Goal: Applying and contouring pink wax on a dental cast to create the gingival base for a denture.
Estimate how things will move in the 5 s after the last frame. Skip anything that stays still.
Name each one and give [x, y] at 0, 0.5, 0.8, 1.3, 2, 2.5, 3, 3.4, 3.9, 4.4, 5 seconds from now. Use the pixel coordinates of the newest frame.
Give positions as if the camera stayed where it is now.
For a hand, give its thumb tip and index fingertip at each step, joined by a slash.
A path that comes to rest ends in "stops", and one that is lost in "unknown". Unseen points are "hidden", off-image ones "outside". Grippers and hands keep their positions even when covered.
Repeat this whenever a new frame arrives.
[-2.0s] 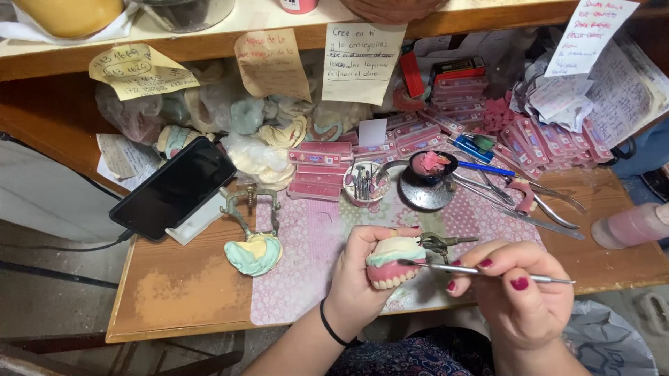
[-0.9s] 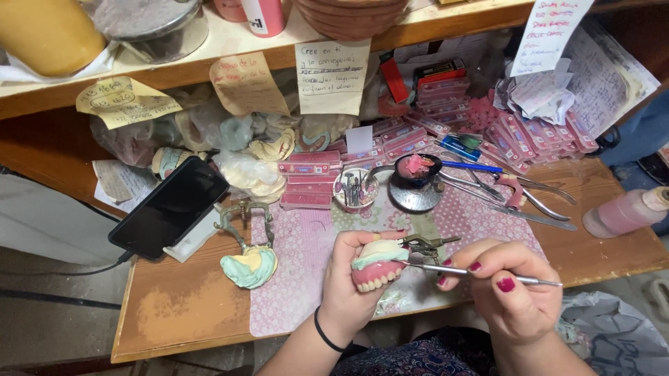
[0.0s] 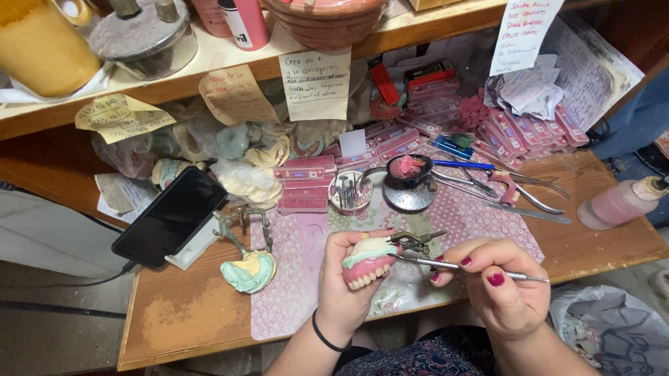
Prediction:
wax denture on plaster cast with articulator: [369, 262] [370, 261] [370, 261] [370, 262] [390, 245] [385, 244] [383, 244] [382, 242] [382, 243] [385, 253] [383, 252]
thin double-ended metal wax spatula: [470, 268] [465, 269] [453, 271] [485, 180] [474, 181] [454, 238] [444, 245] [468, 241] [483, 181] [494, 203] [475, 255]
left hand: [390, 272]/[367, 244] [390, 272]/[366, 242] [391, 272]/[367, 242] [391, 271]/[364, 239] [365, 252]/[386, 220] [364, 255]/[379, 220] [388, 247]/[381, 222] [363, 243]/[379, 219] [368, 246]/[378, 221] [370, 246]/[383, 227] [371, 242]/[381, 226]
right hand: [490, 277]/[471, 267] [488, 281]/[465, 265] [474, 282]/[445, 267] [489, 173]/[474, 170] [477, 173]/[461, 173] [470, 232]/[452, 235] [464, 242]/[452, 241] [480, 238]/[467, 237] [488, 172]/[469, 172] [495, 196]/[475, 194] [496, 255]/[473, 252]

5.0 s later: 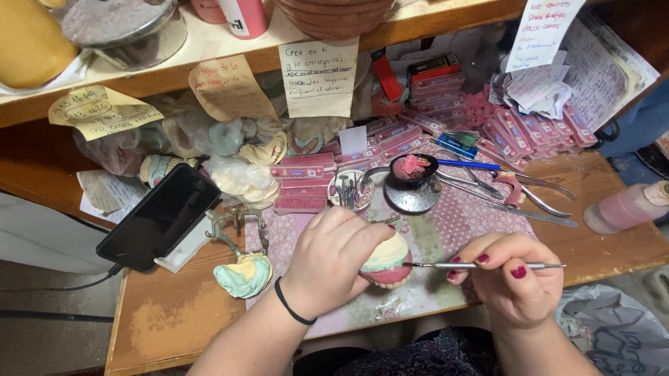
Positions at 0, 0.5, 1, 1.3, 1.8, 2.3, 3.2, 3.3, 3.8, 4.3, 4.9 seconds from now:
wax denture on plaster cast with articulator: [387, 261] [386, 260] [386, 256] [384, 255] [390, 259] [390, 259] [389, 267] [391, 270] [386, 280] [390, 268] [392, 267]
thin double-ended metal wax spatula: [484, 265] [501, 251] [498, 195] [493, 205] [471, 216] stops
flat-handled metal scalpel: [536, 215] [536, 215] [536, 215] [536, 215] [536, 215] [536, 215] [540, 216] [540, 216] [542, 216] [541, 289] [443, 361]
left hand: [373, 249]/[385, 234] [378, 249]/[384, 233] [366, 253]/[386, 232] [370, 253]/[385, 231] [367, 257]/[388, 237] [381, 258]/[390, 236] [383, 264]/[396, 239] [373, 258]/[398, 245] [376, 256]/[399, 251] [383, 248]/[401, 241] [400, 267]/[403, 238]
right hand: [508, 268]/[483, 263] [519, 250]/[488, 248] [506, 192]/[491, 185] [497, 231]/[492, 191] [476, 217]/[466, 211] [540, 206]/[537, 212] [543, 230]/[536, 223] [542, 237]/[535, 226] [557, 226]/[537, 200] [510, 269]/[498, 256] [428, 320]/[427, 309]

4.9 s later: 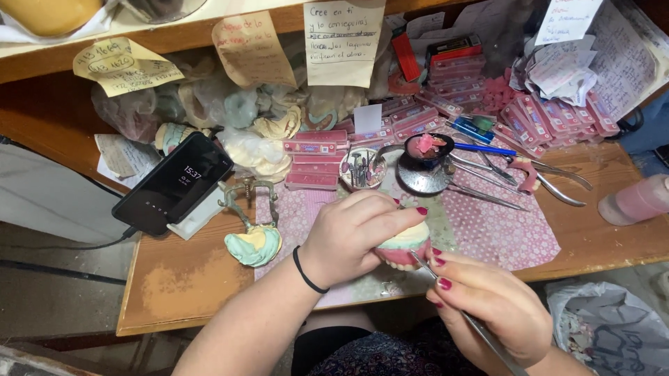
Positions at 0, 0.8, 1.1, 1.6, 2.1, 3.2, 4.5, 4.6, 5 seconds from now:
wax denture on plaster cast with articulator: [405, 243] [404, 243] [403, 242] [404, 244] [405, 243] [406, 246] [407, 255] stops
flat-handled metal scalpel: [466, 313] [471, 319] [477, 317] [483, 320] [491, 323] [499, 334] [523, 295] [525, 295] [529, 297]
left hand: [412, 243]/[417, 215] [409, 234]/[420, 216] [408, 233]/[419, 216] [385, 233]/[419, 219] [387, 231]/[418, 218] [399, 235]/[422, 222] [406, 246]/[430, 233] [412, 251]/[430, 235] [405, 250]/[430, 237]
right hand: [437, 297]/[438, 284] [429, 294]/[445, 293] [428, 286]/[446, 290] [430, 289]/[448, 299] [431, 286]/[454, 300] [440, 295]/[462, 312] [463, 289]/[478, 283] [464, 291]/[474, 286] [458, 287]/[482, 287]

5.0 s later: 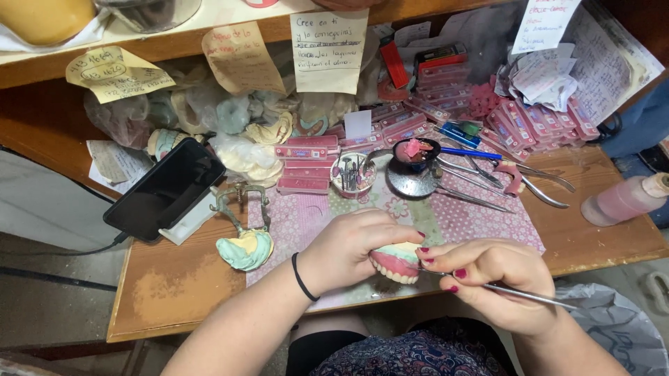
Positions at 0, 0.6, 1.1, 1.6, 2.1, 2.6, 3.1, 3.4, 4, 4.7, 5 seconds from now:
flat-handled metal scalpel: [497, 288] [495, 290] [496, 281] [497, 297] [497, 291] [501, 299] [499, 303] [498, 308] [495, 315] [495, 304] [489, 312]
left hand: [396, 252]/[419, 239] [407, 258]/[420, 246] [399, 249]/[415, 237] [393, 251]/[414, 235] [396, 256]/[415, 239] [403, 256]/[417, 245] [403, 258]/[415, 245] [402, 259]/[417, 246] [404, 259]/[415, 241] [399, 246]/[410, 230] [406, 260]/[409, 228]
right hand: [446, 287]/[468, 286] [446, 291]/[465, 290] [460, 285]/[475, 278] [444, 293]/[458, 292] [443, 287]/[465, 289] [442, 291]/[465, 299] [440, 292]/[463, 300] [438, 294]/[460, 303] [436, 290]/[456, 302] [447, 290]/[467, 288] [437, 289]/[454, 291]

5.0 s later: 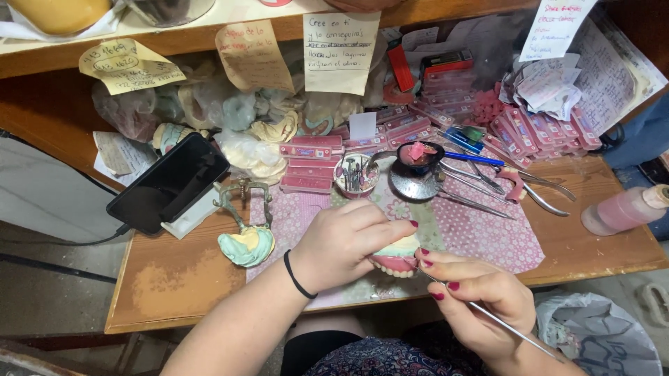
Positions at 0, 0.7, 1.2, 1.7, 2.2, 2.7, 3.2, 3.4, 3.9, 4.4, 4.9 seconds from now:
flat-handled metal scalpel: [488, 314] [484, 303] [482, 315] [477, 318] [486, 318] [483, 329] [492, 310] [490, 316] [489, 320] [482, 320] [494, 319]
left hand: [407, 261]/[411, 229] [408, 259]/[411, 227] [408, 262]/[409, 230] [405, 258]/[407, 233] [407, 264]/[410, 231] [397, 244]/[409, 232] [391, 236]/[409, 227] [402, 250]/[407, 229] [397, 242]/[408, 229] [403, 250]/[407, 229] [392, 243]/[407, 229]
right hand: [437, 290]/[454, 292] [434, 290]/[449, 287] [429, 286]/[446, 297] [426, 288]/[444, 299] [435, 293]/[456, 301] [431, 295]/[452, 310] [439, 293]/[457, 296] [436, 293]/[449, 299] [433, 289]/[455, 306] [431, 287]/[455, 307] [443, 296]/[463, 298]

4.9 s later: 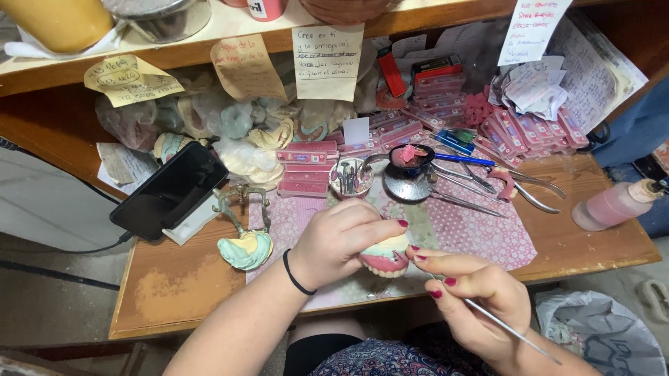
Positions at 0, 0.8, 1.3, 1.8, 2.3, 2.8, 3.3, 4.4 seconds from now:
wax denture on plaster cast with articulator: [386, 254] [385, 257] [389, 259] [388, 261] [388, 256] [381, 250] [364, 226] [378, 251]
flat-handled metal scalpel: [483, 311] [490, 283] [493, 288] [492, 298] [506, 288] [462, 332] [399, 310] [513, 261]
left hand: [385, 241]/[399, 228] [386, 248]/[402, 231] [381, 244]/[407, 238] [394, 258]/[407, 238] [378, 249]/[402, 228] [370, 236]/[389, 226] [365, 222]/[369, 199] [374, 226]/[385, 225]
right hand: [435, 291]/[454, 292] [433, 283]/[455, 282] [434, 285]/[460, 287] [433, 290]/[453, 286] [463, 275]/[480, 271] [433, 328]/[407, 307] [374, 323]/[380, 260] [521, 262]/[504, 234]

